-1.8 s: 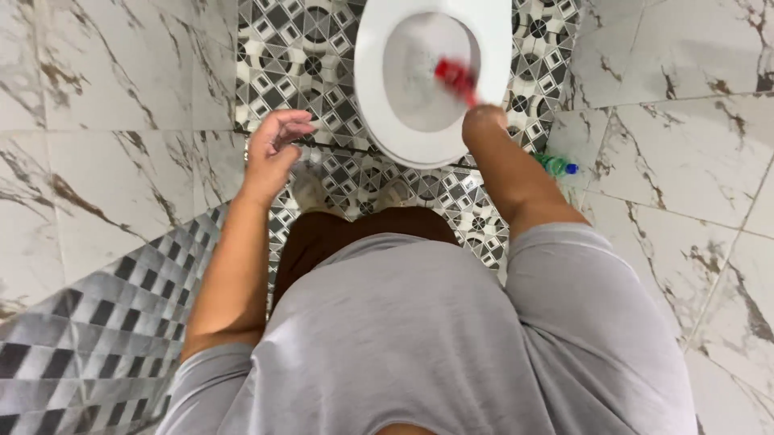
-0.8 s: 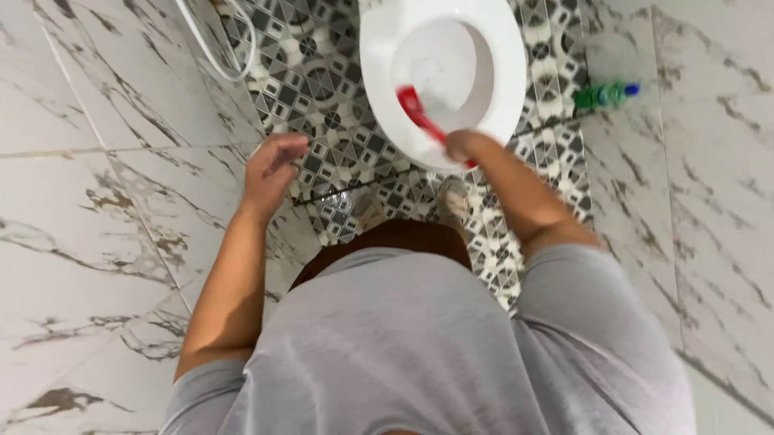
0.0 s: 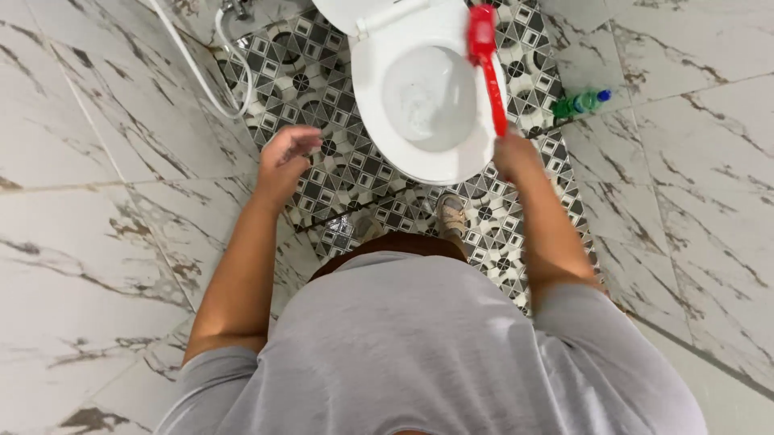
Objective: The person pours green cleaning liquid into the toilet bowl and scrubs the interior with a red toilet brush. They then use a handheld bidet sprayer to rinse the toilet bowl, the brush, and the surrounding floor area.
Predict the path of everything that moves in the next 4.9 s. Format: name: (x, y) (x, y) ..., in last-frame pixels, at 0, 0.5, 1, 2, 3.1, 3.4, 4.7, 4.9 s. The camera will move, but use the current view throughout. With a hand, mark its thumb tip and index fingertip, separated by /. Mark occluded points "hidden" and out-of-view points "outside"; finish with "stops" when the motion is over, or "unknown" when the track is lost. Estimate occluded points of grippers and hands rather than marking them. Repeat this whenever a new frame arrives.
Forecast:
red toilet brush: (491, 75) (492, 15) (463, 17) (471, 57) outside outside outside outside
left hand: (304, 163)/(316, 133) (323, 157)/(333, 126) (394, 138)/(399, 106) (410, 137)/(406, 106) (392, 93)/(386, 66) (395, 83)/(391, 56) (439, 65)/(440, 38) (438, 60)/(436, 34)
right hand: (498, 140)/(506, 128) (528, 53)/(545, 37) (527, 25)/(540, 26) (541, 11)/(571, 26) (600, 5)/outside outside (613, 17)/(619, 24) (606, 18)/(613, 22)

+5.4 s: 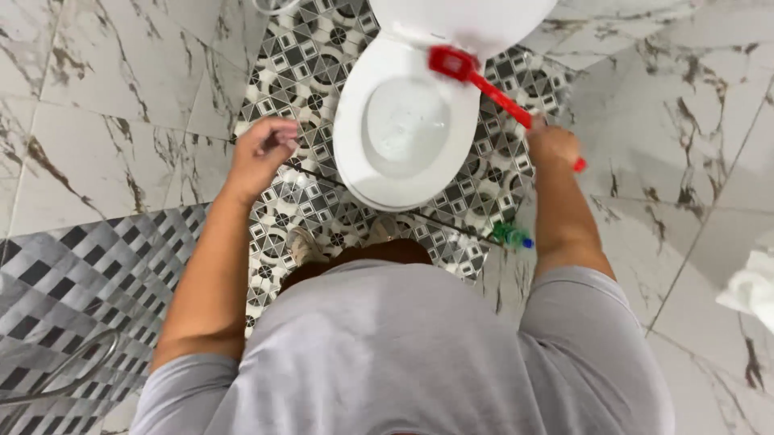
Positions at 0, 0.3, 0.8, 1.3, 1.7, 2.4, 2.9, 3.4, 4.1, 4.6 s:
red toilet brush: (498, 99) (435, 79) (388, 107) (358, 106) (381, 117) (355, 156) (363, 209) (413, 238) (457, 194) (461, 148)
left hand: (295, 148)/(299, 130) (289, 168)/(293, 151) (236, 185)/(237, 170) (284, 193)/(273, 166) (285, 193)/(270, 168) (247, 178)/(242, 141) (245, 170)/(236, 119) (227, 179)/(229, 140) (297, 188)/(302, 160) (352, 193)/(362, 172)
right hand: (529, 128)/(534, 116) (476, 112)/(478, 92) (414, 145)/(430, 144) (388, 157)/(398, 147) (404, 161)/(423, 170) (370, 200)/(387, 206) (379, 259)/(386, 267) (405, 277)/(416, 285) (455, 233)/(457, 237) (457, 176)/(453, 189)

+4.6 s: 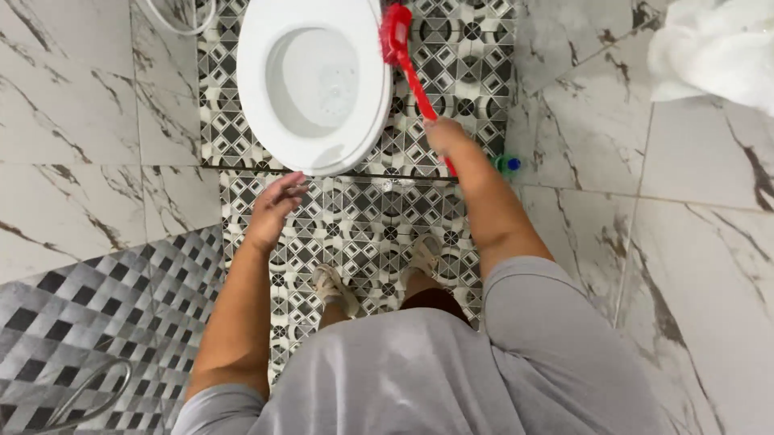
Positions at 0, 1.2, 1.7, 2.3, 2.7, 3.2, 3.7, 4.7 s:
red toilet brush: (416, 85) (376, 173) (244, 234) (307, 138) (367, 115) (338, 70) (358, 84) (392, 92)
left hand: (296, 202)/(299, 174) (259, 266)/(264, 242) (203, 306)/(207, 280) (210, 282)/(208, 256) (228, 251)/(228, 229) (239, 212)/(233, 190) (240, 192)/(236, 169) (267, 175)/(268, 154)
right hand: (425, 120)/(431, 134) (370, 195)/(364, 211) (266, 279)/(259, 271) (344, 179)/(362, 172) (385, 131)/(402, 132) (348, 94)/(354, 103) (359, 107)/(361, 108) (410, 103)/(414, 103)

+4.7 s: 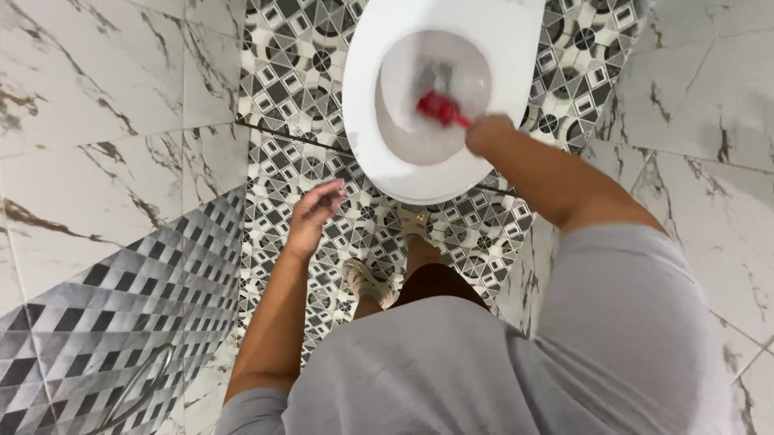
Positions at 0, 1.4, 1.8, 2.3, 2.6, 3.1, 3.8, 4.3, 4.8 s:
red toilet brush: (460, 118) (472, 75) (441, 118) (450, 125) (452, 87) (438, 121) (455, 56) (225, 139) (63, 159)
left hand: (335, 206)/(341, 184) (331, 217)/(336, 186) (335, 217)/(343, 185) (324, 215)/(330, 183) (334, 212)/(342, 181) (338, 212)/(343, 183) (264, 275)/(234, 240) (141, 345)/(138, 331) (24, 371)/(25, 345)
right hand: (478, 139)/(478, 135) (473, 127)/(477, 127) (440, 152)/(445, 151) (479, 149)/(480, 142) (471, 135)/(471, 135) (461, 152)/(463, 157) (438, 87)/(444, 91) (214, 148)/(220, 155) (84, 168)/(91, 177)

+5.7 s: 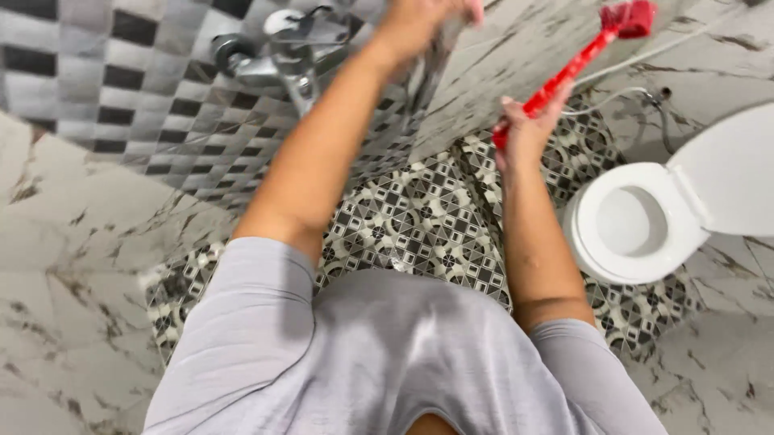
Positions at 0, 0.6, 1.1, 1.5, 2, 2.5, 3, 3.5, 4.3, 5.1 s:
red toilet brush: (572, 70) (512, 127) (636, 95) (633, 134) (600, 171) (631, 218) (644, 194) (585, 189) (564, 208) (556, 197)
chrome handheld shower head: (441, 24) (592, 60) (603, 86) (599, 120) (625, 152) (679, 196) (706, 150) (652, 139) (619, 147) (619, 144)
left hand: (487, 15)/(485, 34) (558, 102)/(563, 87) (451, 67)/(450, 65) (458, 38)/(433, 28) (523, 176)/(568, 143) (586, 190)/(595, 176) (615, 161)/(619, 148) (570, 165)/(567, 161) (545, 172)/(545, 168) (551, 169)/(548, 166)
right hand: (509, 101)/(542, 82) (523, 94)/(519, 92) (536, 107)/(536, 109) (546, 129)/(548, 132) (579, 144)/(577, 153) (608, 210)/(626, 198) (623, 229)/(622, 219) (575, 209)/(571, 211) (550, 232)/(547, 231) (548, 216)/(544, 218)

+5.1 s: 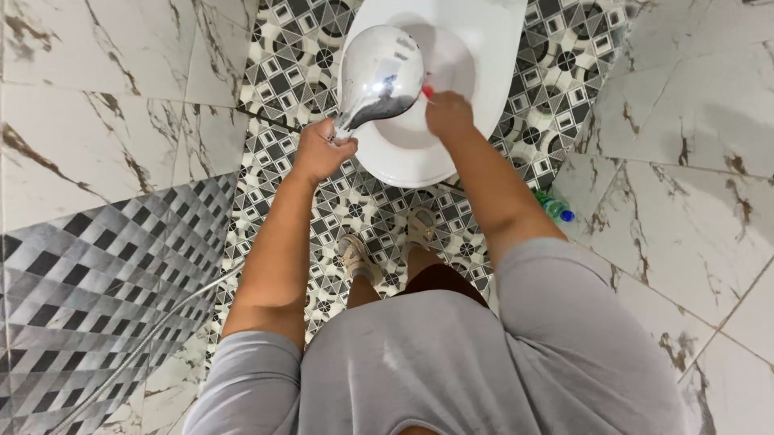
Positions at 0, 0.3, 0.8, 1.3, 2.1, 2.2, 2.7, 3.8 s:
red toilet brush: (428, 92) (423, 111) (468, 110) (548, 109) (576, 211) (582, 208) (546, 268) (546, 268)
chrome handheld shower head: (375, 82) (379, 91) (395, 80) (434, 61) (509, 122) (501, 120) (565, 172) (654, 243)
left hand: (354, 142)/(352, 136) (354, 145)/(353, 131) (368, 142)/(368, 125) (403, 120)/(403, 102) (472, 171)/(472, 154) (468, 171)/(468, 152) (504, 213)/(504, 190) (513, 221)/(549, 212)
right hand: (435, 122)/(436, 122) (434, 117)/(432, 123) (428, 83)/(429, 72) (611, 145)/(605, 125) (598, 219)/(590, 214) (609, 211)/(603, 208) (503, 205)/(516, 192) (548, 292)/(572, 281)

